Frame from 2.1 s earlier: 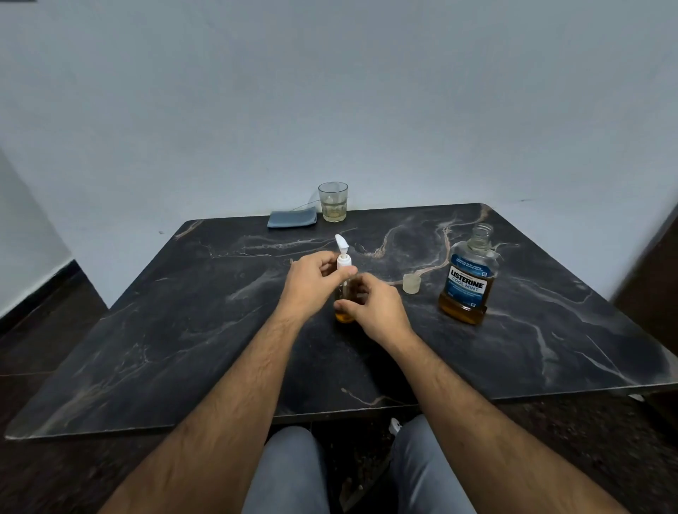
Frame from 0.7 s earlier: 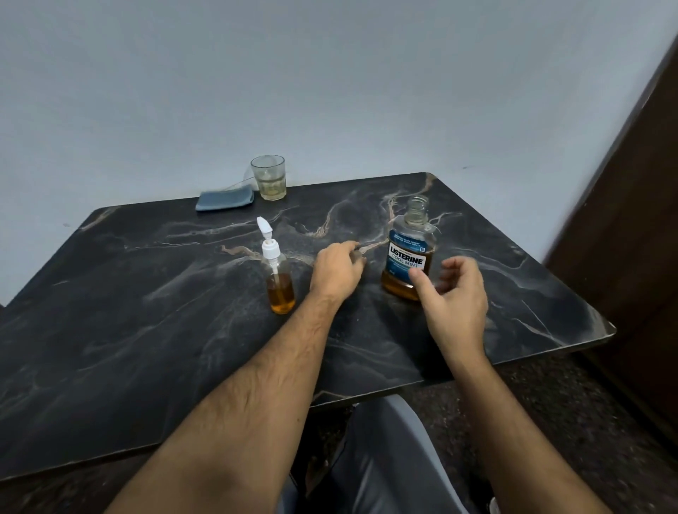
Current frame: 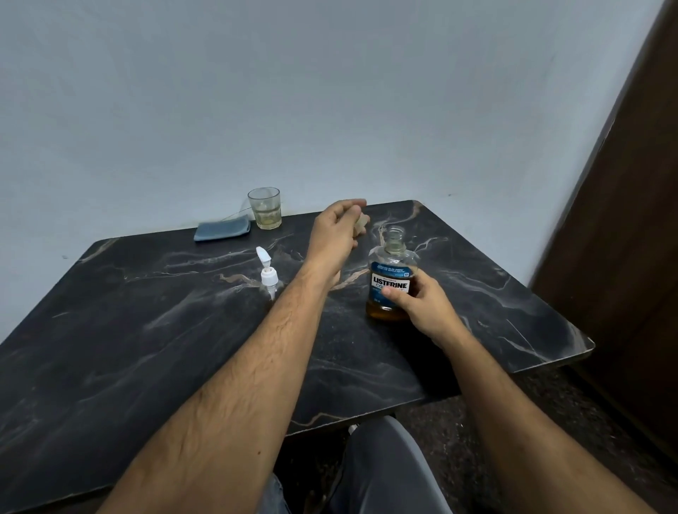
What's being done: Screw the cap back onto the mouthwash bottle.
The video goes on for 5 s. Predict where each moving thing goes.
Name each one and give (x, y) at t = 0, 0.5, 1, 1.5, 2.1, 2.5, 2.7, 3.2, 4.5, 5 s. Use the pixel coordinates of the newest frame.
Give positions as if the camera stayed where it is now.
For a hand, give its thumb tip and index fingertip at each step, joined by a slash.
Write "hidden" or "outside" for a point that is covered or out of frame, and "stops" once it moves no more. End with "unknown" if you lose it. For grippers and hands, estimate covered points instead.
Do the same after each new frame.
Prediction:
translucent mouthwash cap: (361, 223) (388, 220) (395, 229) (396, 230) (396, 236) (395, 231) (394, 233) (393, 234) (392, 239) (436, 223)
Listerine mouthwash bottle: (391, 281) (390, 281) (389, 284) (389, 283) (389, 284) (392, 284) (390, 285) (391, 285) (387, 285) (428, 268)
left hand: (355, 210)/(364, 204) (400, 223)/(393, 209) (412, 236)/(405, 214) (418, 227)/(421, 215) (397, 233)/(392, 218) (420, 233)/(395, 213) (411, 236)/(394, 218) (422, 235)/(389, 234) (362, 278)/(374, 280) (400, 286)/(415, 263)
right hand: (382, 289)/(389, 270) (380, 290)/(387, 272) (379, 289)/(386, 272) (379, 292)/(387, 274) (379, 291)/(387, 271) (379, 291)/(386, 273) (379, 292)/(384, 273) (379, 293)/(383, 274) (392, 307)/(397, 286) (425, 288)/(433, 274)

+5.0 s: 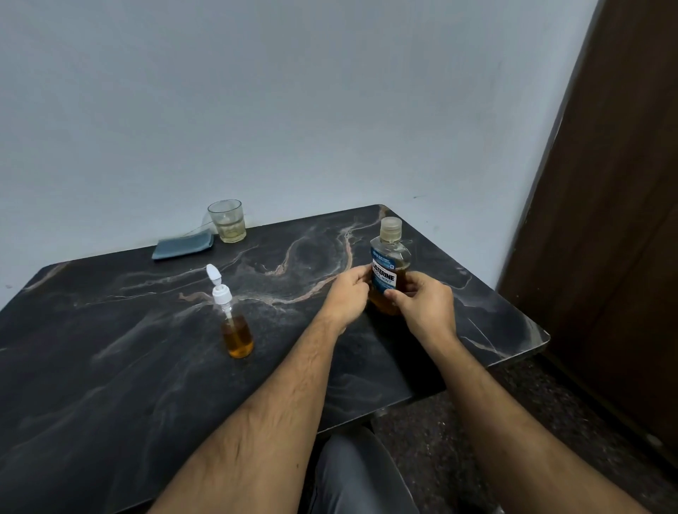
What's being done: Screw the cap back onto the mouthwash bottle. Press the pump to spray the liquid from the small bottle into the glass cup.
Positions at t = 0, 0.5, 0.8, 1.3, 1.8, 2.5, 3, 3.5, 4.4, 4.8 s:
small clear pump bottle: (233, 326) (233, 326) (233, 326) (233, 326) (233, 326) (233, 326) (233, 326) (233, 326) (256, 318) (283, 317)
clear glass cup: (227, 220) (227, 220) (227, 220) (227, 220) (227, 220) (226, 217) (212, 220) (172, 297) (193, 316) (207, 311)
left hand: (362, 292)/(376, 268) (356, 301)/(356, 273) (329, 319)/(334, 300) (183, 319)/(203, 340) (186, 242)/(180, 237) (232, 224)/(222, 212) (224, 226)/(189, 205) (194, 296)/(148, 276) (213, 321)/(169, 295) (231, 318)/(187, 289)
right hand: (386, 293)/(393, 278) (391, 298)/(406, 278) (361, 305)/(367, 310) (269, 302)/(271, 305) (257, 248)/(262, 239) (239, 231)/(235, 215) (244, 243)/(228, 213) (266, 289)/(255, 273) (238, 300)/(237, 281) (251, 309)/(269, 248)

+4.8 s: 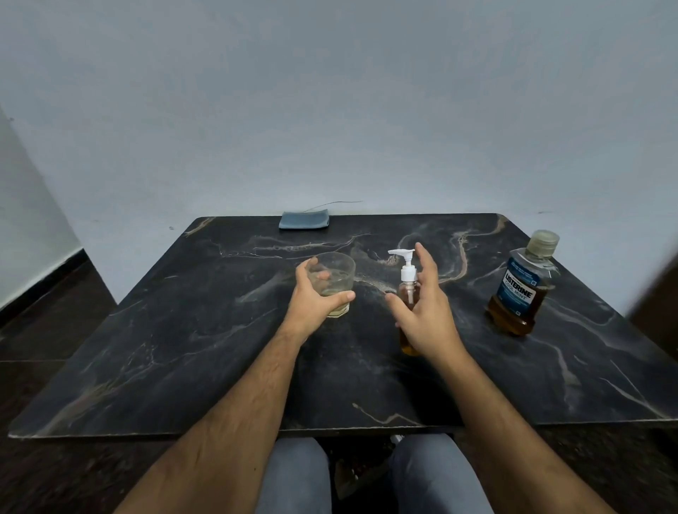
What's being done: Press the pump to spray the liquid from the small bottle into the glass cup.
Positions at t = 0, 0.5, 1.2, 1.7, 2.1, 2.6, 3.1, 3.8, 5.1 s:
small clear pump bottle: (409, 307) (387, 297) (376, 296) (373, 293) (387, 291) (404, 296) (402, 293) (398, 236) (383, 198)
clear glass cup: (334, 284) (334, 284) (333, 284) (333, 285) (333, 284) (335, 284) (334, 283) (339, 238) (348, 202)
left hand: (354, 296)/(318, 260) (352, 300)/(322, 262) (350, 302)/(322, 261) (349, 302)/(322, 262) (351, 301)/(322, 262) (352, 300)/(321, 260) (351, 300)/(319, 263) (356, 247)/(325, 223) (363, 210)/(332, 194)
right hand: (384, 292)/(415, 239) (372, 293)/(374, 233) (358, 293)/(356, 245) (355, 292)/(354, 252) (373, 290)/(386, 234) (388, 299)/(411, 246) (390, 311)/(402, 282) (385, 240)/(403, 227) (373, 208)/(386, 203)

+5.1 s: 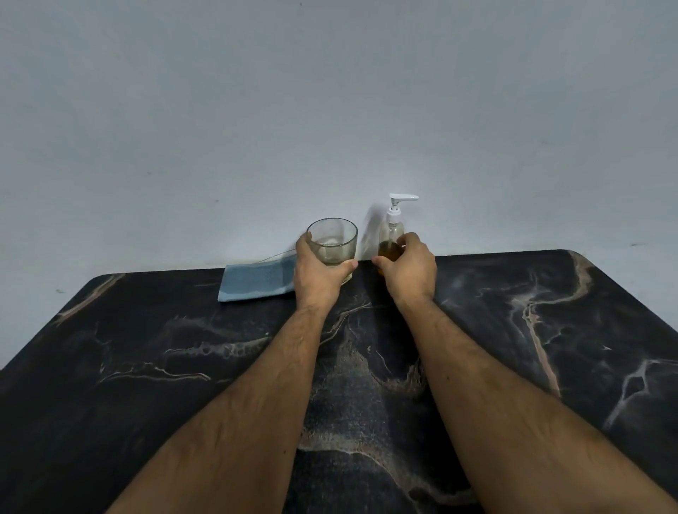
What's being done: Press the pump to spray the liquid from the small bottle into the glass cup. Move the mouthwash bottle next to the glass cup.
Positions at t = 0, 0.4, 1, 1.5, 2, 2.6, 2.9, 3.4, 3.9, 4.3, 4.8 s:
translucent mouthwash cap: outside outside outside outside outside (669, 358) (537, 237) (471, 187) stops
Listerine mouthwash bottle: outside outside outside outside outside (609, 426) (511, 299) (460, 235) stops
left hand: (358, 262)/(307, 234) (353, 281)/(285, 244) (469, 507)/(417, 424) outside outside (577, 444)/(558, 398) (488, 309)/(478, 287) (442, 241)/(434, 230) (443, 247)/(431, 231) (417, 288)/(403, 268) (242, 345)/(236, 319)
right hand: (376, 257)/(397, 245) (383, 294)/(413, 272) outside/(531, 476) outside outside (649, 469)/(638, 420) (531, 320)/(524, 291) (472, 246)/(469, 229) (477, 257)/(481, 231) (494, 284)/(505, 253) (346, 355)/(359, 311)

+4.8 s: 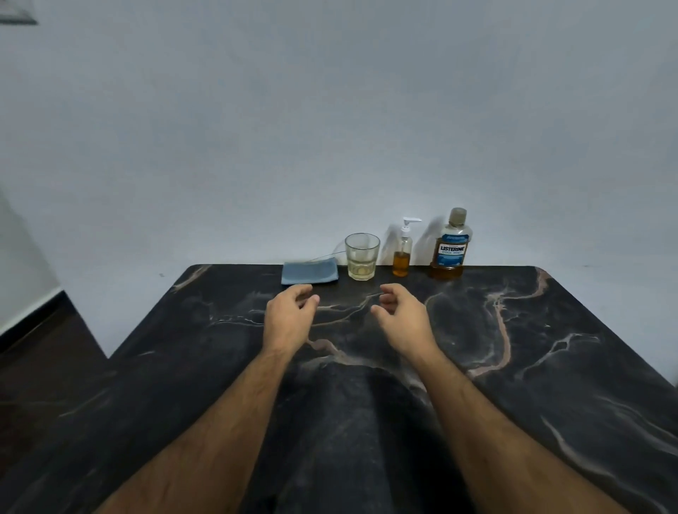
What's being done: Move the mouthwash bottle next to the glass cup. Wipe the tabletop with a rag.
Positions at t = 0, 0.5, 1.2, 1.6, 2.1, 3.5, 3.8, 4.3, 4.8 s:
folded blue rag: (309, 271) (309, 271) (311, 284) (344, 290) (396, 392) outside outside (315, 477) outside
left hand: (314, 296)/(308, 284) (275, 277)/(268, 273) (287, 287)/(284, 293) (308, 287)/(313, 290) (343, 387)/(353, 388) (159, 449)/(154, 424) (174, 449)/(165, 416) (179, 449)/(166, 416) (172, 446)/(167, 415)
right hand: (375, 305)/(383, 283) (332, 276)/(346, 268) (337, 287)/(339, 276) (365, 284)/(362, 283) (413, 384)/(410, 374) outside outside/(211, 513) (292, 512)/(298, 444) outside

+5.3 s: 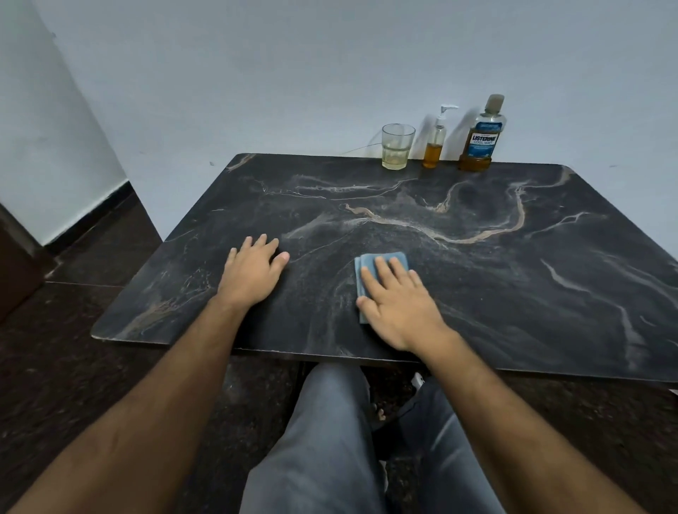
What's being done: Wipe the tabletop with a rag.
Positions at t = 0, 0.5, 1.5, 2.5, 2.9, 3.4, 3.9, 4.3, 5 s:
folded blue rag: (381, 281) (485, 276) (413, 224) (317, 302) (336, 344) (374, 349) (437, 257) (402, 207) (351, 161)
left hand: (282, 253)/(273, 240) (306, 245)/(297, 231) (284, 240)/(278, 229) (270, 247)/(280, 238) (283, 257)/(295, 250) (336, 258)/(355, 261) (387, 254)/(394, 261) (359, 207)/(365, 209) (321, 169)/(322, 166)
right hand: (361, 293)/(365, 264) (464, 285)/(469, 259) (389, 232)/(400, 214) (294, 341)/(301, 295) (342, 375)/(312, 325) (386, 341)/(367, 338) (458, 244)/(456, 237) (433, 215)/(435, 216) (380, 164)/(382, 157)

